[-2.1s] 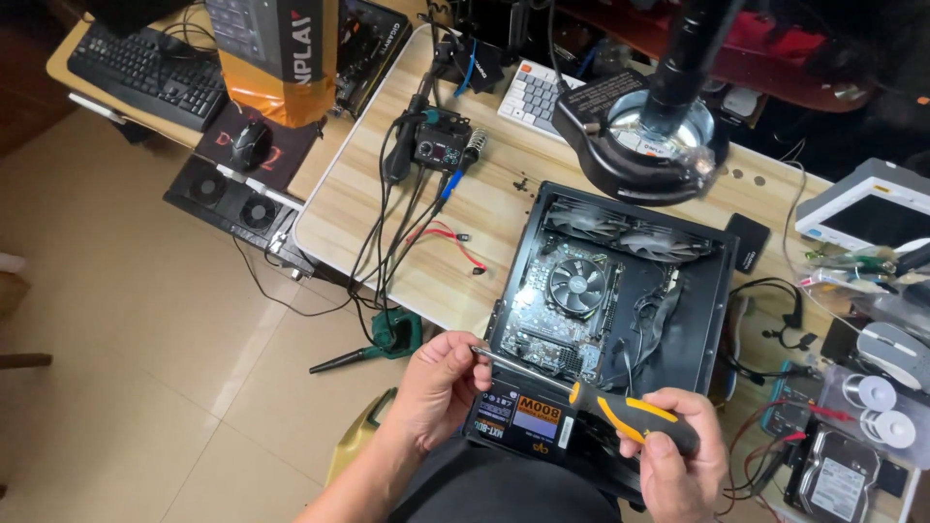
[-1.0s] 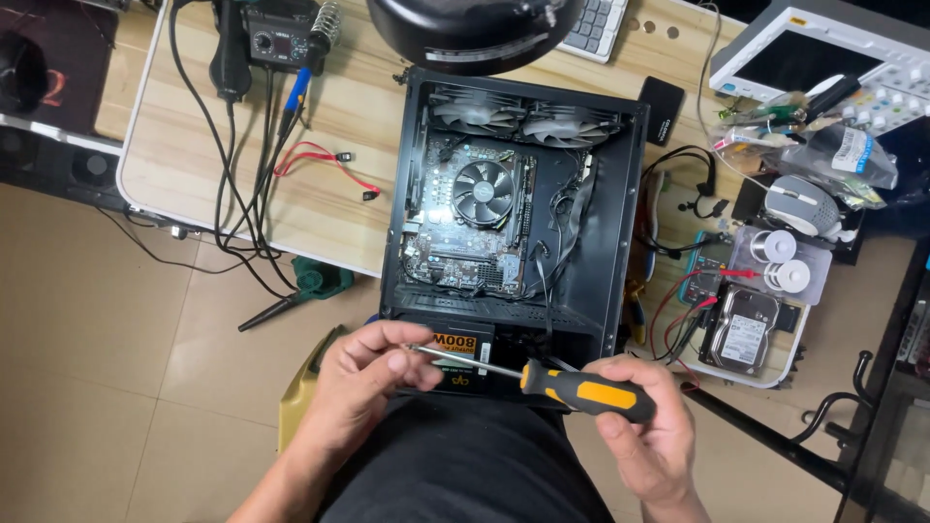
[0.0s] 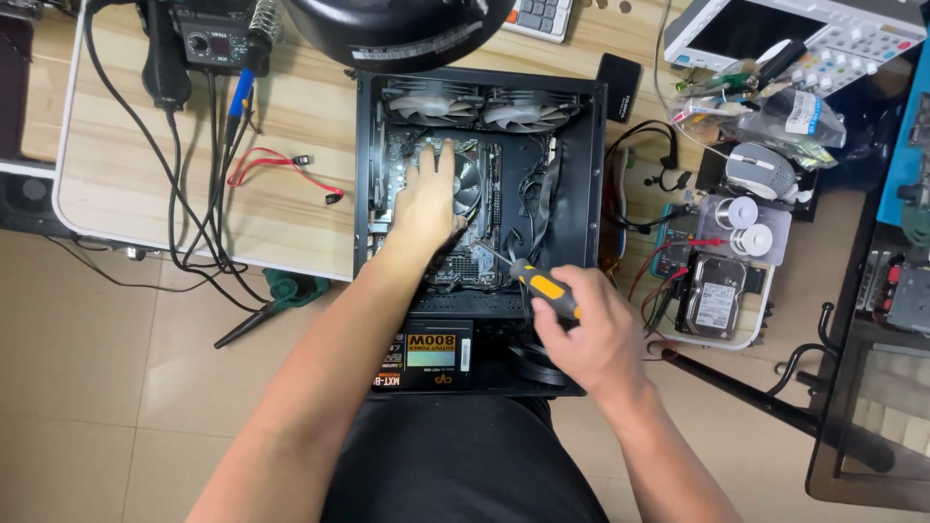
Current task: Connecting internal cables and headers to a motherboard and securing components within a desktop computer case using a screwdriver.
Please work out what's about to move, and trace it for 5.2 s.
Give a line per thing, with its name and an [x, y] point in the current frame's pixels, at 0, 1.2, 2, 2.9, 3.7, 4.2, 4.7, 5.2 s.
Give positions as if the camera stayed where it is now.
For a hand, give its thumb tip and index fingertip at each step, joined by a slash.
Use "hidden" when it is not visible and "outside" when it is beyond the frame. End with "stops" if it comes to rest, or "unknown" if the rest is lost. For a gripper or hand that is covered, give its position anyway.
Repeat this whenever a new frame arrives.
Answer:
black and yellow screwdriver: [533, 279] [519, 271] [493, 244] [490, 242] [484, 242] [492, 240] stops
left hand: [460, 223]/[446, 145] [455, 221]/[443, 146] [459, 222]/[444, 150] [464, 226]/[451, 164] [355, 80]/[356, 78] [349, 67]/[353, 68] [332, 95]/[335, 97] [339, 275]/[338, 275]
right hand: [537, 296]/[555, 270] [515, 285]/[532, 262] [494, 262]/[496, 245] [486, 252]/[499, 228] [478, 249]/[507, 236] [493, 252]/[512, 250] [499, 257]/[514, 233] [497, 255]/[511, 253]

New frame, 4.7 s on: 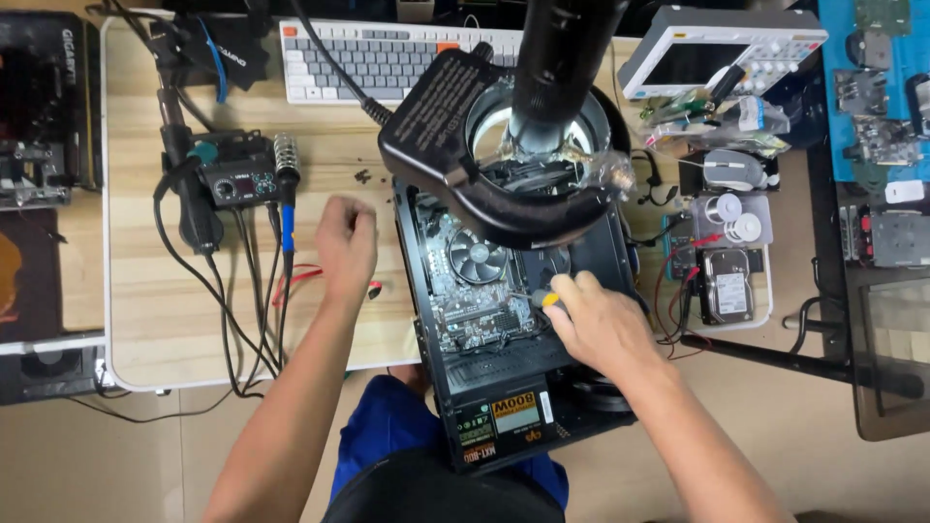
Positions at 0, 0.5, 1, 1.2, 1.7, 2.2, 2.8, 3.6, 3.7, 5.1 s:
black and yellow screwdriver: [546, 299] [546, 304] [549, 303] [551, 303] [550, 294] [576, 302] [599, 388] [601, 387] [600, 386] [470, 324]
small screw: hidden hidden hidden [479, 421] [459, 389] [467, 396] [482, 410] [486, 419] [486, 417] hidden
left hand: [364, 209]/[365, 210] [421, 372]/[419, 371] [463, 424]/[463, 421] [481, 424]/[483, 422] [455, 395]/[458, 387] [464, 395]/[468, 392] [479, 408]/[479, 415] [487, 419]/[483, 427] [488, 416]/[481, 423] [459, 437]/[437, 420]
right hand: [552, 314]/[558, 289] [552, 314]/[565, 309] [568, 311]/[559, 299] [552, 307]/[568, 300] [556, 303]/[556, 283] [580, 315]/[579, 287] [650, 389]/[634, 362] [649, 380]/[631, 360] [649, 383]/[630, 359] [475, 333]/[462, 318]

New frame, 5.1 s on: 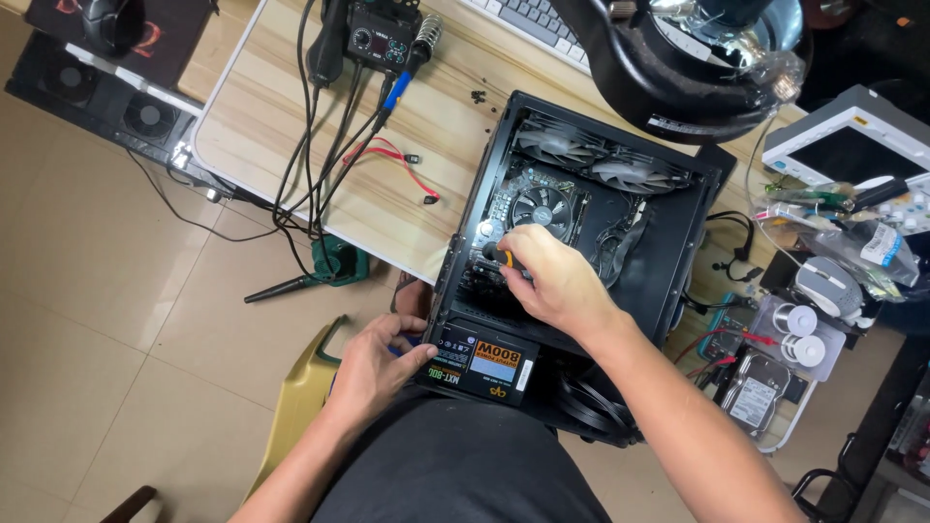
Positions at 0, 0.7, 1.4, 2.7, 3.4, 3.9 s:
black and yellow screwdriver: [501, 256] [475, 251] [474, 253] [476, 247] [476, 243] [481, 237]
right hand: [501, 267]/[499, 246] [467, 266]/[472, 235] [475, 260]/[481, 237] [478, 259]/[486, 232] [478, 256]/[490, 234] [482, 256]/[497, 230]

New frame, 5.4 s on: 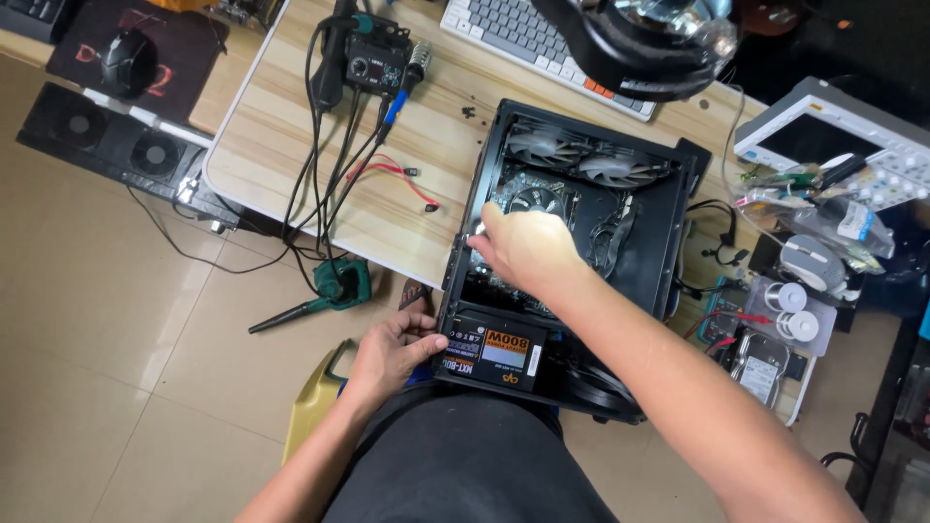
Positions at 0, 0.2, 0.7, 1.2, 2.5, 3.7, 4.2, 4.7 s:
black and yellow screwdriver: [482, 234] [480, 239] [484, 237] [490, 236] [575, 310] [546, 282] [535, 271] [536, 276]
left hand: [445, 340]/[430, 325] [448, 340]/[432, 322] [446, 342]/[430, 325] [445, 340]/[429, 324] [454, 292]/[464, 282] [473, 306]/[480, 301] stops
right hand: [477, 240]/[500, 230] [487, 250]/[489, 227] [487, 253]/[492, 226] [486, 247]/[505, 235] [626, 319]/[611, 301] [510, 299]/[469, 267] [491, 287]/[464, 277] [495, 289]/[470, 273]

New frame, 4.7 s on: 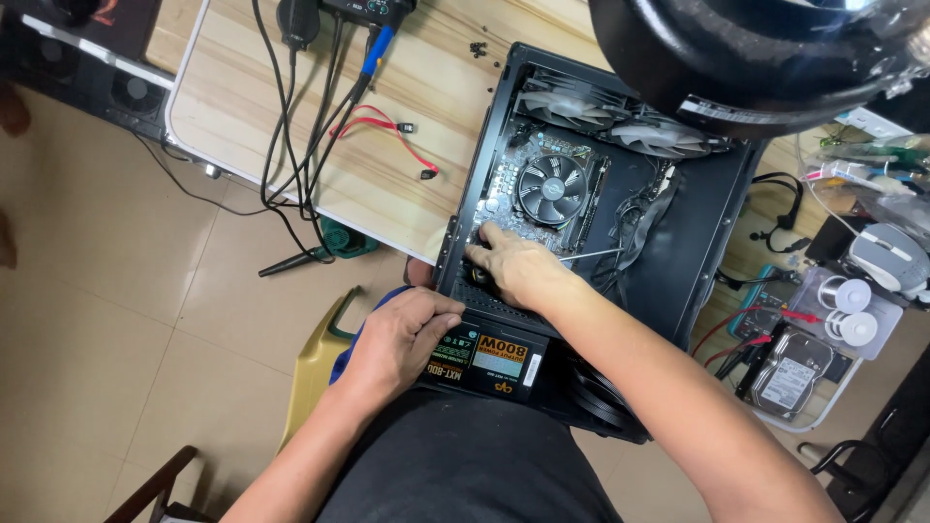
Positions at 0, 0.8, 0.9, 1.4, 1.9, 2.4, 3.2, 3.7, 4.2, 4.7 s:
black and yellow screwdriver: [545, 261] [545, 263] [544, 261] [546, 269] [662, 366] [626, 384] [652, 347] [597, 127] [555, 120] [545, 119]
small screw: hidden hidden hidden hidden [450, 291] [466, 309] [518, 307] hidden hidden hidden
left hand: [455, 313]/[463, 312] [455, 311]/[462, 309] [456, 311]/[464, 309] [449, 315]/[451, 298] [443, 298]/[443, 281] [461, 310]/[465, 301] [500, 340]/[504, 273] [501, 331]/[502, 318] stops
right hand: [496, 276]/[470, 253] [508, 274]/[470, 250] [504, 273]/[468, 252] [545, 287]/[543, 248] [729, 413]/[746, 368] [685, 434]/[705, 390] [722, 382]/[750, 349] [602, 146]/[622, 102] [548, 135]/[560, 100] [547, 135]/[553, 95]

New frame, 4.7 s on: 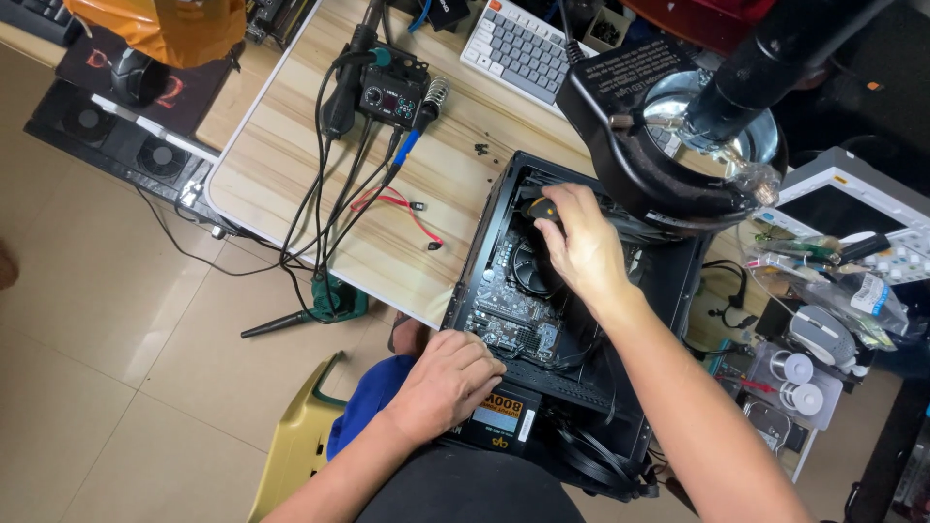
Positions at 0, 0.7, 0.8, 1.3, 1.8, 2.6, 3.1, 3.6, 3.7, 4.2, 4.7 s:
black and yellow screwdriver: [541, 208] [527, 203] [527, 202] [523, 197] [523, 193] [520, 196] [526, 195] [527, 193] [522, 195] hidden hidden
left hand: [504, 377]/[501, 371] [559, 353]/[525, 341] [553, 346]/[518, 321] [534, 355]/[512, 328] [531, 354]/[512, 330] [526, 351]/[506, 328] [512, 350]/[498, 330] [514, 351]/[498, 330] [512, 350]/[498, 330] [513, 352]/[499, 330] [508, 346]/[499, 338]
right hand: [542, 220]/[547, 191] [525, 222]/[534, 190] [533, 216]/[536, 196] [520, 211]/[526, 181] [520, 209]/[535, 181] [523, 214]/[526, 191] [522, 216]/[531, 184] [525, 202]/[542, 189] [524, 214]/[528, 188] [521, 201]/[542, 192] [514, 200]/[535, 188]

